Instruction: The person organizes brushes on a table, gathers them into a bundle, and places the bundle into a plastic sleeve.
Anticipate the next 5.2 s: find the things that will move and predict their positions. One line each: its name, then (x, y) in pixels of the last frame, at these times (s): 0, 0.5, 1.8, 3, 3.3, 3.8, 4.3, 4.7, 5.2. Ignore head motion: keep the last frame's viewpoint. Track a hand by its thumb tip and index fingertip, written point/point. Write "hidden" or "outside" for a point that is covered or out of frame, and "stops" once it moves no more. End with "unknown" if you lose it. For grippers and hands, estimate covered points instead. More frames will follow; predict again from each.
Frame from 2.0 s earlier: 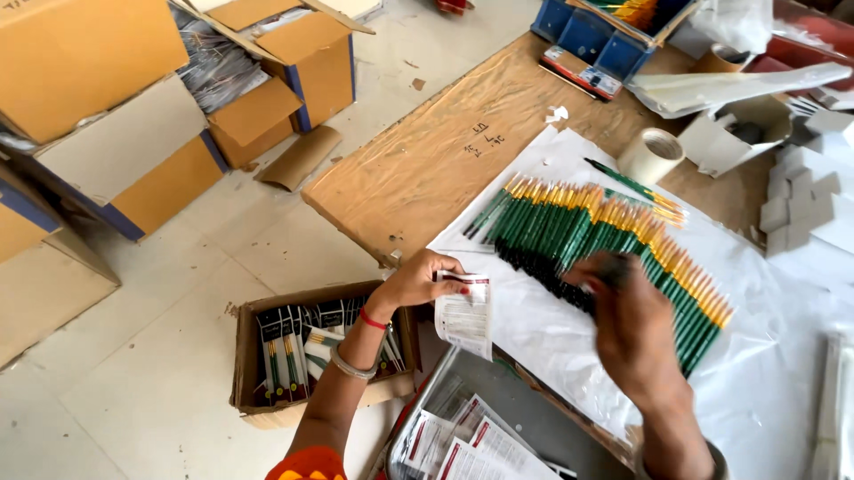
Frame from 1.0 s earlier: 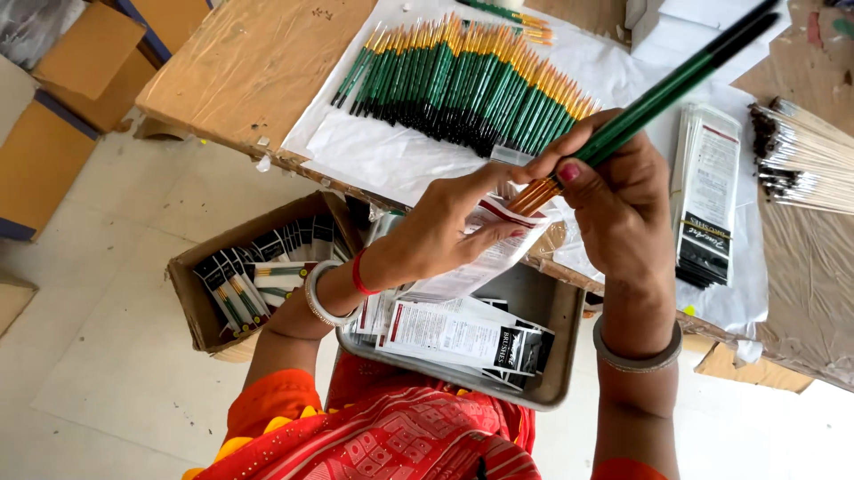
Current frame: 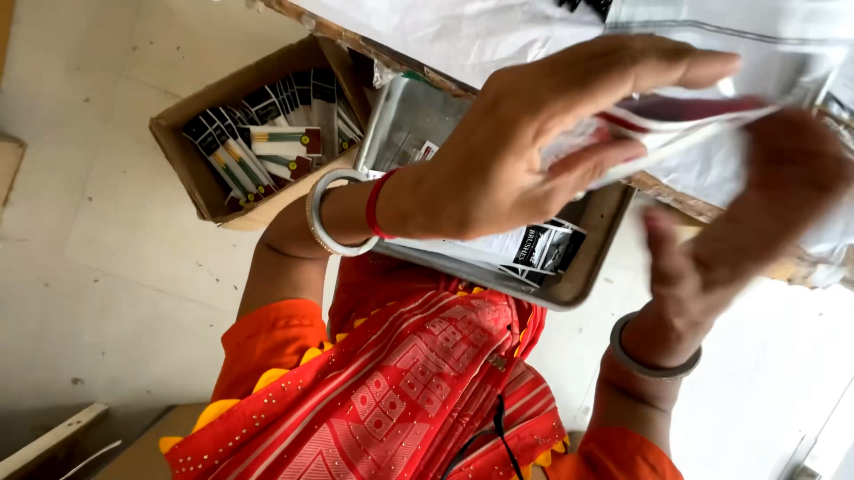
small bundle of green brushes: hidden hidden hidden (670, 128) (653, 91) outside outside stops
small bundle of green brushes: hidden hidden hidden hidden hidden hidden hidden (661, 124) (599, 129)
bundle of green brushes: hidden hidden outside (690, 160) (704, 173) (721, 170) (654, 148) (667, 149) (703, 166)
left hand: (633, 159)/(684, 69) (534, 100)/(542, 16) outside (676, 128)/(697, 120) (648, 94)/(669, 87) (314, 13)/outside (580, 111)/(595, 79) (665, 134)/(674, 123) (616, 132)/(605, 131)
right hand: (647, 199)/(805, 123) (547, 204)/(558, 174) (821, 41)/outside (590, 186)/(601, 162) (602, 190)/(605, 167) (620, 187)/(622, 173) (576, 179)/(566, 165) (569, 180)/(572, 164) (613, 166)/(611, 156)

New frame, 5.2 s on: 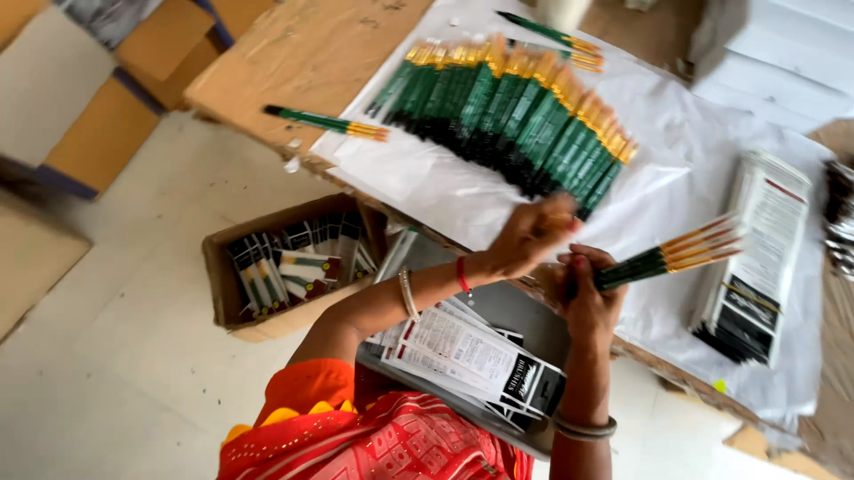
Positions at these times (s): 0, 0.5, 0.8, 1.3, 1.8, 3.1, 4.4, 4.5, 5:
small bundle of green brushes: (550, 220) (401, 160) (388, 164) stops
bundle of green brushes: (654, 261) (661, 235) (649, 266) (597, 232) (589, 218) (459, 197) (451, 198) stops
small bundle of green brushes: hidden hidden hidden hidden hidden hidden (634, 242) (628, 239) (596, 249)
bundle of green brushes: hidden hidden hidden hidden hidden (640, 164) (657, 268) (658, 272) (704, 287)
left hand: (573, 228)/(567, 228) (429, 188)/(399, 158) (415, 189)/(402, 158) (602, 237)/(616, 216) (596, 224)/(607, 216) (479, 216)/(471, 182) (641, 243)/(659, 229) (638, 237)/(650, 226) (580, 262)/(597, 253)
right hand: (581, 259)/(578, 250) (645, 278)/(613, 249) (597, 259)/(594, 256) (540, 261)/(535, 256) (539, 258)/(535, 252) (629, 144)/(649, 166) (579, 288)/(581, 267) (581, 288)/(585, 265) (620, 279)/(632, 264)

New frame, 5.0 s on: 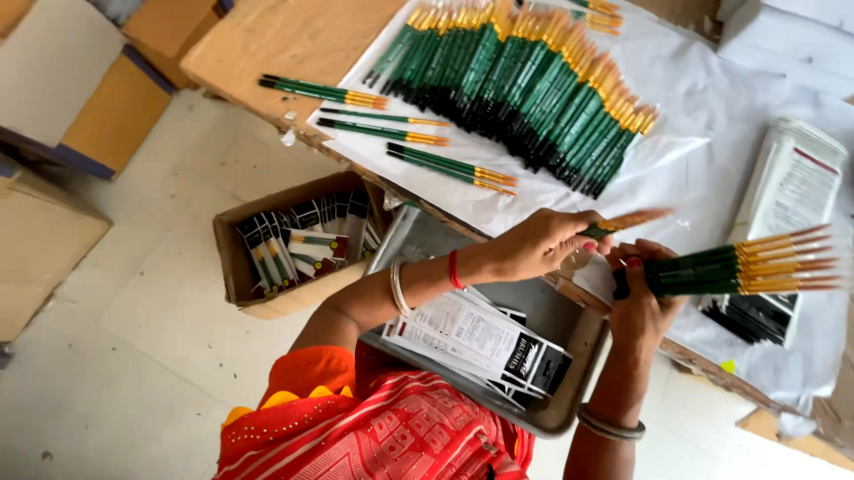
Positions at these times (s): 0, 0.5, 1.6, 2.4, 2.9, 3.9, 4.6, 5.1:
small bundle of green brushes: (607, 227) (529, 202) (515, 199) stops
small bundle of green brushes: hidden hidden hidden (678, 242) (675, 227) (597, 239) (591, 229) (591, 229)
bundle of green brushes: (721, 269) (718, 258) (678, 263) (692, 272) (711, 298) (683, 266) (679, 251) (690, 252)
left hand: (589, 241)/(608, 232) (530, 219)/(544, 192) (691, 271)/(708, 247) (698, 253)/(709, 239) (679, 235)/(692, 224) (590, 250)/(594, 233) (703, 255)/(718, 248) (666, 260)/(676, 264)
right hand: (631, 259)/(645, 244) (642, 258)/(637, 240) (594, 276)/(603, 259) (598, 277)/(601, 254) (631, 269)/(629, 252) (622, 280)/(615, 270) (609, 280)/(610, 269) (713, 306)/(722, 298)

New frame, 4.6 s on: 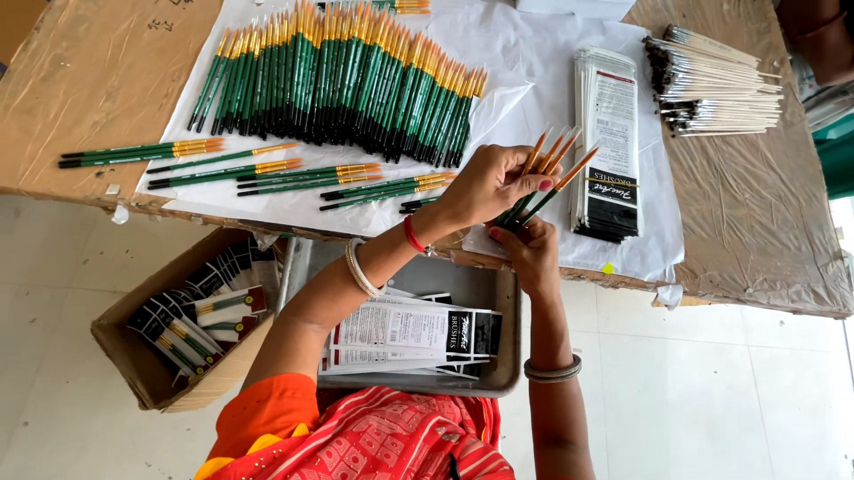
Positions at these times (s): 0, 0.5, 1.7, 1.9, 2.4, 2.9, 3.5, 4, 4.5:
bundle of green brushes: (534, 184) (541, 181) (520, 135) stops
small bundle of green brushes: hidden hidden hidden hidden hidden hidden (418, 158) (425, 151) (358, 171)
bundle of green brushes: hidden hidden hidden hidden (462, 90) (523, 83) (475, 168) (478, 162) (499, 170)
left hand: (546, 181)/(557, 170) (525, 196)/(534, 195) (464, 289)/(472, 278) (405, 227)/(412, 224) (390, 213)/(396, 213) (380, 213)/(389, 211) (451, 163)/(451, 146) (450, 163)/(449, 153) (397, 173)/(397, 182)
right hand: (495, 230)/(493, 220) (581, 220)/(584, 210) (560, 168)/(558, 157) (485, 101)/(499, 107) (445, 84)/(472, 85) (504, 85)/(503, 76) (423, 213)/(417, 202) (423, 217)/(418, 201) (440, 212)/(435, 202)

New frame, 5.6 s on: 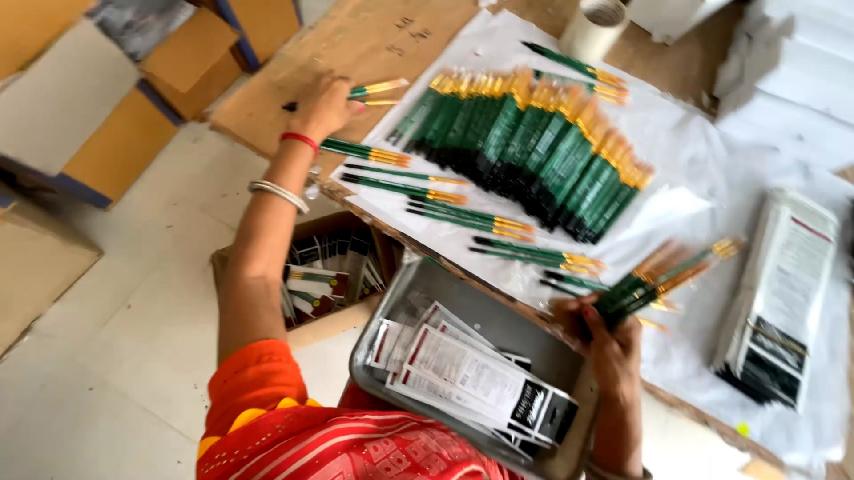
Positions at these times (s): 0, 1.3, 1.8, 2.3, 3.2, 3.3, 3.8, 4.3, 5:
small bundle of green brushes: (350, 96) (320, 94) stops
bundle of green brushes: (647, 284) (584, 260) (676, 182) (691, 190) (679, 197) stops
bundle of green brushes: hidden hidden hidden hidden (618, 172) (616, 170) (692, 206) (631, 265) (632, 269)
left hand: (360, 108)/(350, 95) (603, 283)/(610, 280) (675, 190)/(679, 188) (672, 207)/(671, 195) (497, 229)/(503, 227) (498, 231)/(504, 228) (494, 230)/(498, 228) (610, 258)/(617, 233) (609, 261)/(606, 253)
right hand: (587, 310)/(585, 302) (634, 320)/(631, 306) (694, 328)/(668, 326) (716, 328)/(698, 306) (603, 168)/(622, 198) (603, 167)/(618, 192) (666, 209)/(665, 200) (555, 285)/(551, 276) (551, 288)/(549, 283)

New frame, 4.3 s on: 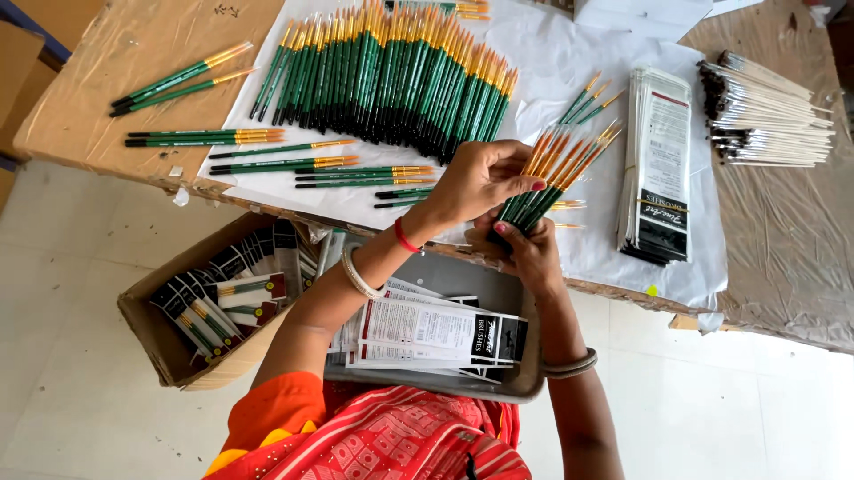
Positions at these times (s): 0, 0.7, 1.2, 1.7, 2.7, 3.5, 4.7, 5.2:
small bundle of green brushes: (531, 176) (531, 174) (504, 177) (448, 123) (229, 12) (235, 16) (235, 16) hidden
bundle of green brushes: (560, 184) (562, 187) (567, 185) (585, 205) (575, 203) (554, 184) (542, 312) (659, 214)
left hand: (540, 182)/(541, 155) (540, 185)/(535, 178) (520, 174)/(529, 160) (458, 155)/(464, 143) (266, 3)/outside (563, 185)/(570, 178) (512, 303)/(540, 318) outside
right hand: (497, 223)/(491, 215) (493, 227)/(491, 222) (497, 232)/(498, 213) (509, 228)/(505, 214) (511, 232)/(505, 223) (501, 225)/(493, 216) (519, 334)/(525, 334) (607, 204)/(600, 235)

